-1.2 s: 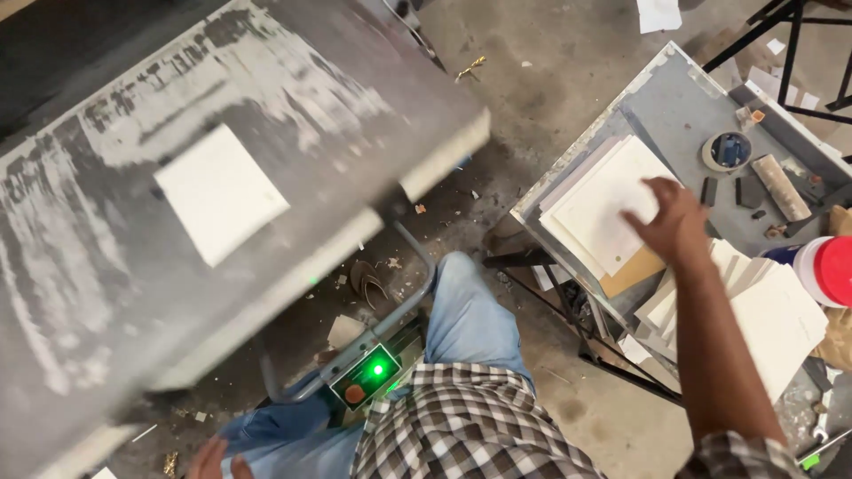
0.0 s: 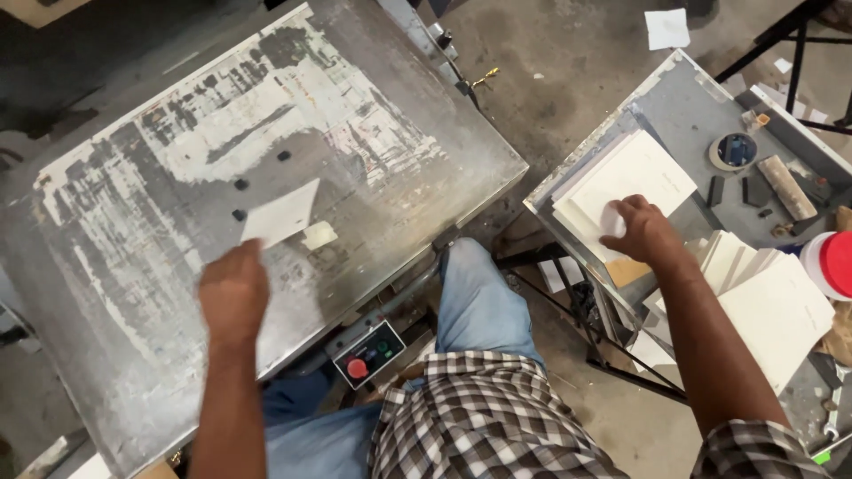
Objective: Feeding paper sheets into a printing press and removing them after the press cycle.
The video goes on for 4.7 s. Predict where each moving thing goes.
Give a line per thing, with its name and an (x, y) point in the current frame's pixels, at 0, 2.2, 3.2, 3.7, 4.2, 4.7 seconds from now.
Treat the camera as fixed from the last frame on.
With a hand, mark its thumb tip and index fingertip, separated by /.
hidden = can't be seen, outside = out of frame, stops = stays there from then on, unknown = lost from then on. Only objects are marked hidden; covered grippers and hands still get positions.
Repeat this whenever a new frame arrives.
white paper sheet: (631, 184) (627, 178) (559, 147) (299, 206) (271, 209) (274, 213)
left hand: (248, 261)/(254, 245) outside/(237, 472) (400, 364)/(395, 353) (407, 360)/(403, 353) stops
right hand: (602, 242)/(613, 204) (601, 246)/(604, 214) (584, 161)/(580, 162) (359, 238)/(335, 228) (336, 232)/(314, 226) (335, 237)/(317, 231)

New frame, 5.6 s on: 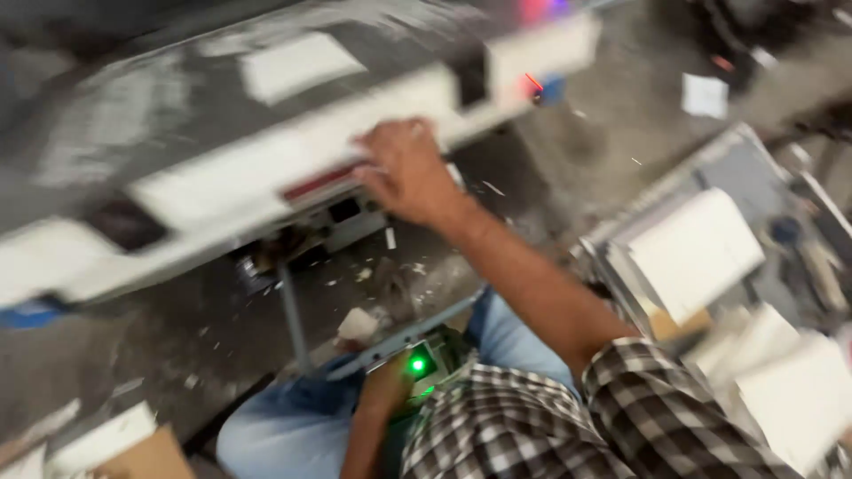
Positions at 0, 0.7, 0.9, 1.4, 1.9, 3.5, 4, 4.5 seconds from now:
white paper sheet: (301, 67) hidden hidden hidden (383, 197) outside stops
white paper sheet: (696, 253) (696, 253) (711, 259) (714, 262) (720, 256) (383, 202) (379, 201) (350, 110)
left hand: (407, 373)/(408, 351) (393, 380)/(391, 358) (383, 386)/(384, 360) (379, 365)/(379, 341) (411, 253)/(391, 214) unknown
right hand: (359, 175)/(356, 141) (640, 308)/(671, 280) (652, 304)/(668, 285) (660, 307)/(674, 287) (688, 299)/(680, 284) (432, 235)/(411, 225) (425, 230)/(408, 220) (417, 103)/(388, 96)

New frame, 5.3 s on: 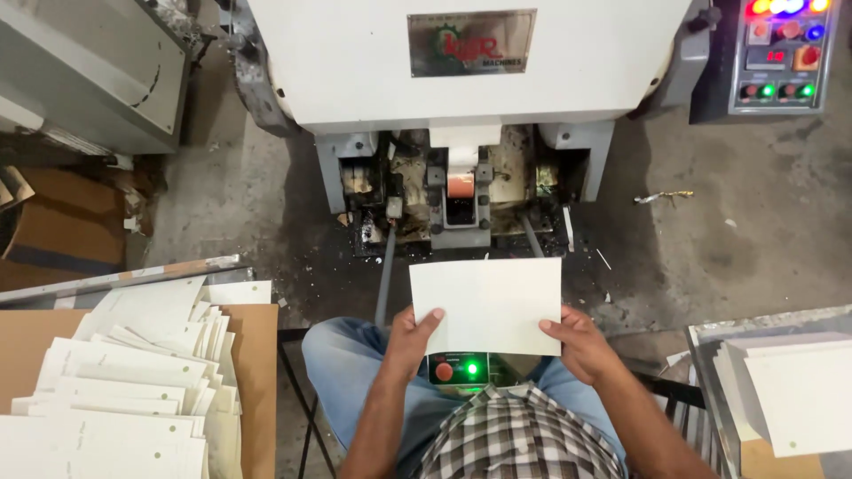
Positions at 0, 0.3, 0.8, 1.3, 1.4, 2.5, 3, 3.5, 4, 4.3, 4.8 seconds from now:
white paper sheet: (486, 306) (503, 320) outside (834, 393) (831, 390) (727, 311) (515, 265) (509, 261) (516, 259) (517, 257) (525, 244)
left hand: (439, 311)/(446, 309) (455, 321)/(460, 314) (443, 347)/(445, 338) (447, 360)/(451, 347) (446, 361)/(449, 349) (469, 339)/(470, 326) (453, 269)/(460, 261) (457, 269)/(459, 252) (459, 276)/(456, 267) stops
right hand: (545, 322)/(534, 311) (555, 326)/(544, 318) outside (761, 408)/(776, 401) (741, 401)/(773, 397) (756, 336)/(732, 339) (576, 276)/(565, 267) (557, 270)/(554, 256) (555, 273)/(551, 261) (562, 271)/(556, 259) (566, 269)/(560, 263)

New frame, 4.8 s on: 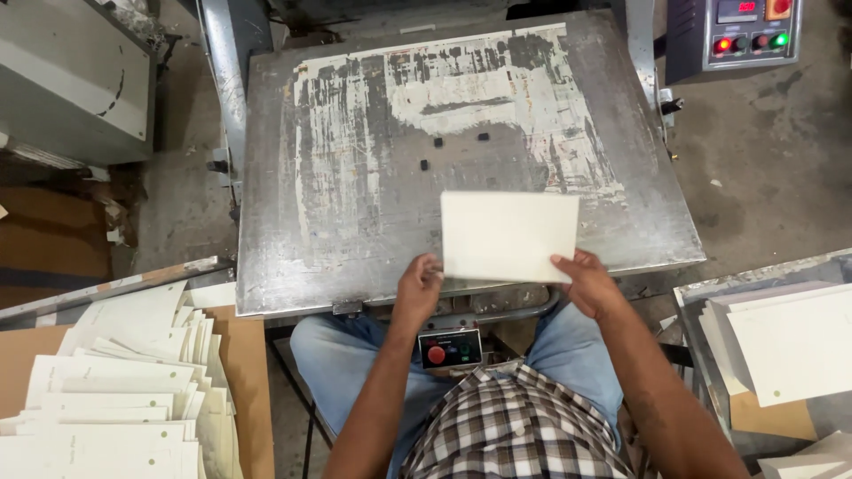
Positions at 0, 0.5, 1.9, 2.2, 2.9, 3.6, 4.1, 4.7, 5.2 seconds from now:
white paper sheet: (510, 236) (484, 210) (474, 199) (474, 200) (473, 200) hidden hidden hidden (483, 175)
white paper sheet: (795, 347) (795, 347) (795, 347) (795, 347) (795, 347) (795, 347) (795, 347) (824, 365) (844, 362)
left hand: (443, 275)/(442, 263) (471, 353)/(472, 341) (480, 387)/(477, 380) (479, 389)/(475, 382) (476, 387)/(475, 379) (441, 359)/(447, 346) (433, 356)/(436, 345) (436, 358)/(439, 342) (496, 244)/(491, 218)
right hand: (552, 259)/(546, 253) (524, 247)/(506, 226) (496, 248)/(491, 218) (481, 233)/(492, 201) (479, 217)/(495, 186) (577, 294)/(581, 291) (717, 389)/(766, 369) (740, 400)/(763, 376) (795, 395)/(793, 398)

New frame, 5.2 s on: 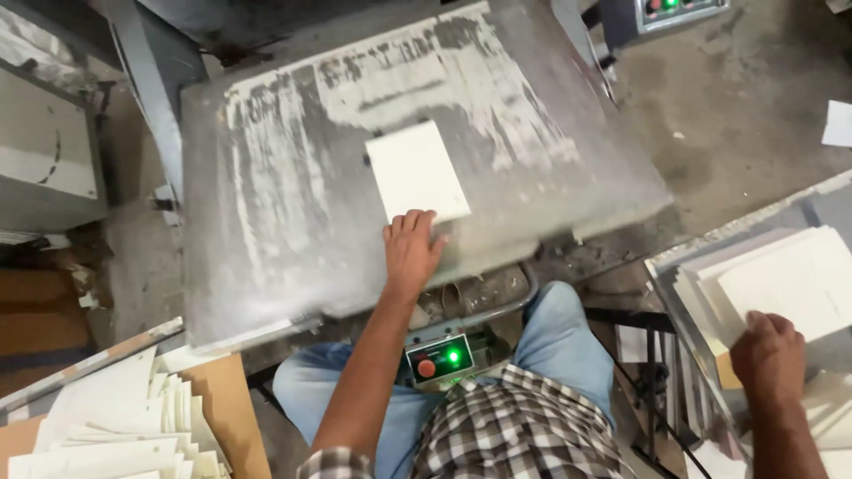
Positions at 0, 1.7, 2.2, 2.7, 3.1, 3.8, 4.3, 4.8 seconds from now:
white paper sheet: (417, 174) hidden outside hidden hidden hidden hidden hidden
white paper sheet: (788, 286) (421, 193) (420, 201) (382, 68) (382, 68) (382, 68) (382, 68) (409, 198)
white paper sheet: hidden (760, 299) (760, 299) (760, 299) (760, 299) (758, 286) (761, 288) (774, 278)
right hand: (756, 326)/(756, 329) (466, 235)/(447, 220) (422, 228)/(432, 193) (407, 148)/(415, 107) (596, 283)/(609, 269) (695, 335)/(715, 309) (706, 340)/(727, 317) (714, 329)/(735, 307)

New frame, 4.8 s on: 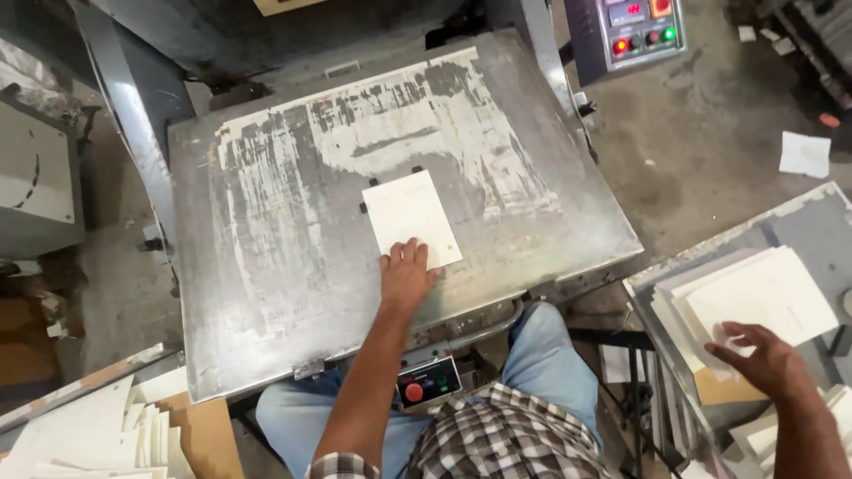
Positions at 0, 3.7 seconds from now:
left hand: (438, 274)/(422, 245) (281, 387)/(274, 378)
right hand: (707, 350)/(727, 328) (685, 357)/(707, 333)

